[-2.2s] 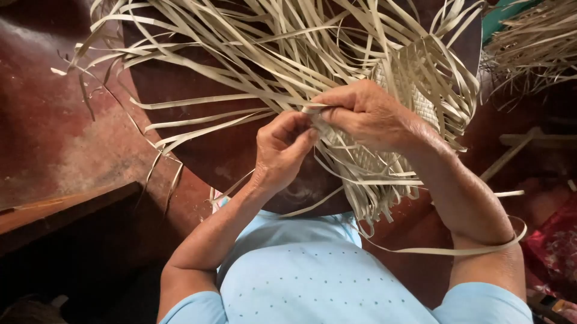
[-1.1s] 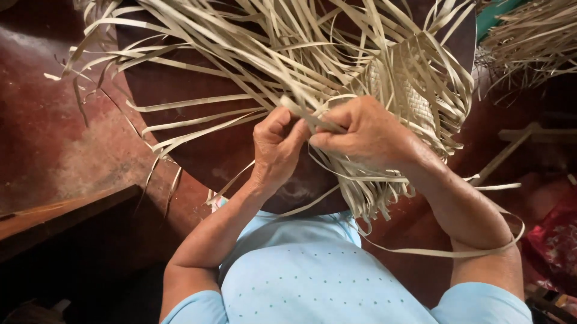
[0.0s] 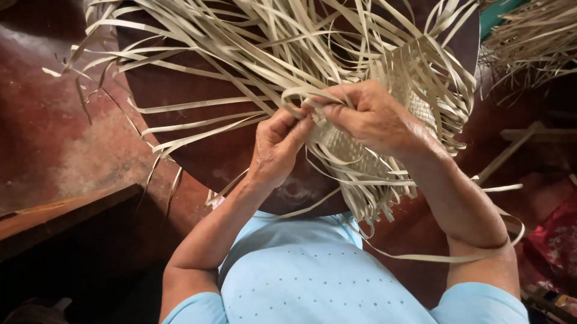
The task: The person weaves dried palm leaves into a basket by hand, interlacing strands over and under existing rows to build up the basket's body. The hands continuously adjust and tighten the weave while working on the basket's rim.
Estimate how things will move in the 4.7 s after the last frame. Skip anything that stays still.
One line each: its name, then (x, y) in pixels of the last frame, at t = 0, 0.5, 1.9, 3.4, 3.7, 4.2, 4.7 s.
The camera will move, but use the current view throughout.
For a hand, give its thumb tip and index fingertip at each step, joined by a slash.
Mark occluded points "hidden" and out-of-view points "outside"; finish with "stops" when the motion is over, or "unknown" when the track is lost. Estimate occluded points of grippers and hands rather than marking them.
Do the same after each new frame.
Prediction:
partly woven palm leaf basket: (383, 99) (388, 102) (390, 100) (389, 109) stops
left hand: (317, 120)/(319, 124) (308, 115)/(312, 120) (323, 120)/(321, 123) (328, 131)/(326, 131) (332, 128)/(328, 131) (312, 113)/(298, 137) (294, 125)/(290, 137)
right hand: (324, 110)/(310, 120) (320, 116)/(341, 125) (323, 157)/(335, 159) (344, 123)/(328, 127) (332, 119)/(327, 128) (336, 99)/(351, 114) (342, 138)/(350, 157)

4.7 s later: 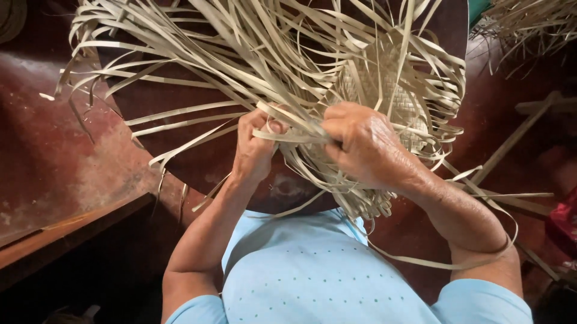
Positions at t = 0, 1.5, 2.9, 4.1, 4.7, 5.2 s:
left hand: (279, 125)/(276, 137) outside (310, 118)/(299, 125) (307, 138)/(285, 110) (275, 139)/(267, 146) (282, 144)/(283, 146)
right hand: (330, 134)/(339, 153) (327, 173)/(327, 176) (295, 151)/(289, 132) (299, 145)/(307, 168) (293, 138)/(301, 164) (302, 149)/(308, 167)

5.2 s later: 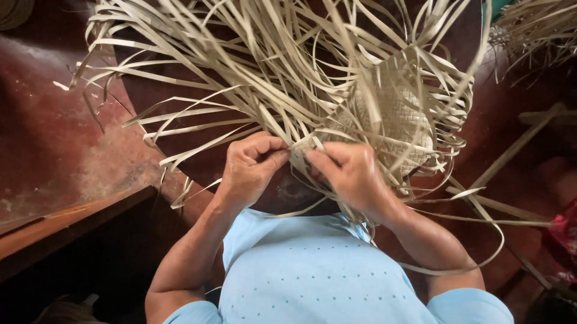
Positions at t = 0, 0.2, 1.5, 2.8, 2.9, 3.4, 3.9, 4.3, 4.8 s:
left hand: (292, 151)/(292, 152) (294, 150)/(294, 151) (301, 143)/(303, 145) (302, 139)/(298, 141) (306, 142)/(299, 142) (303, 140)/(305, 140) (303, 137)/(303, 145) (311, 136)/(309, 136) (307, 135)/(309, 136)
right hand: (311, 156)/(316, 173) (318, 148)/(315, 132) (305, 160)/(314, 159) (321, 138)/(296, 125) (319, 136)/(296, 123) (315, 133)/(332, 150) (316, 162)/(316, 160) (324, 171)/(332, 177) (323, 156)/(341, 167)

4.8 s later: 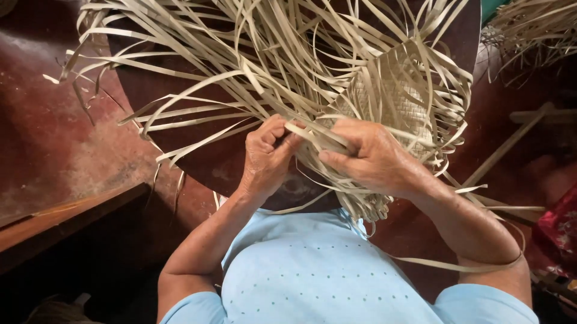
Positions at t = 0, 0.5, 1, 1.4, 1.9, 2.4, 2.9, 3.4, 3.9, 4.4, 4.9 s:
left hand: (306, 131)/(307, 131) (314, 134)/(307, 140) (307, 127)/(304, 136) (303, 125)/(299, 137) (306, 123)/(306, 134) (314, 129)/(307, 132) (313, 130)/(307, 134) (303, 113)/(298, 129) (299, 114)/(293, 128) (314, 124)/(311, 115) (303, 104)/(303, 110)
right hand: (322, 152)/(340, 163) (319, 125)/(325, 142) (313, 114)/(321, 134) (317, 155)/(331, 156) (336, 142)/(358, 146) (325, 145)/(343, 136) (331, 118)/(330, 135) (355, 109)/(336, 83) (333, 130)/(335, 154) (306, 221)/(285, 185) (327, 170)/(323, 157)

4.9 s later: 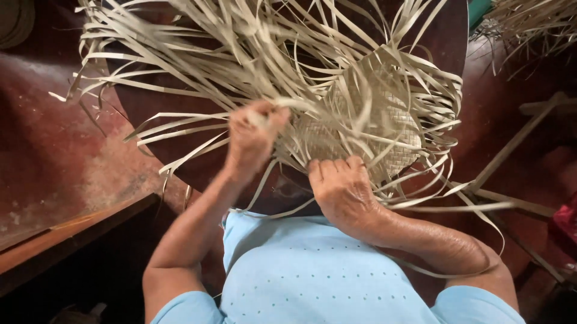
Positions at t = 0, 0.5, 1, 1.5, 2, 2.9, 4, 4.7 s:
partly woven palm leaf basket: (361, 117) (359, 117) (360, 115) (361, 94) (349, 78) (342, 84) stops
left hand: (289, 113)/(290, 118) (177, 74)/(178, 75) (299, 117)/(274, 110) (292, 125)/(282, 138) (255, 111)/(267, 121) (109, 97)/(3, 98) (284, 124)/(277, 129) (126, 28)/(131, 35)
right hand: (320, 176)/(315, 163) (299, 187)/(315, 164) (308, 181)/(316, 171) (318, 157)/(315, 152) (319, 153)/(319, 147) (307, 178)/(319, 141) (288, 131)/(281, 126) (296, 154)/(315, 166)

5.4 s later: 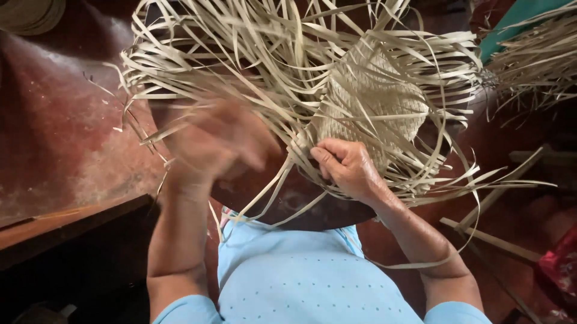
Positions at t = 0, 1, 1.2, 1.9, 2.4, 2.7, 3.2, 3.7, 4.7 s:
partly woven palm leaf basket: (368, 101) (368, 103) (365, 102) (364, 95) (363, 93) (364, 93) (361, 95) (361, 96) (361, 91)
left hand: (204, 114)/(214, 79) (282, 134)/(268, 142) (282, 139)/(277, 143) (294, 145)/(289, 151) (293, 144)/(292, 146) (290, 135)/(283, 129) (295, 137)/(296, 141) (296, 142)/(296, 142) (303, 142)/(298, 150)
right hand: (314, 144)/(317, 166) (313, 146)/(308, 153) (312, 146)/(307, 151) (317, 148)/(316, 133) (283, 134)/(281, 140) (284, 135)/(276, 140) (290, 151)/(299, 153) (315, 158)/(305, 147) (299, 136)/(277, 121)

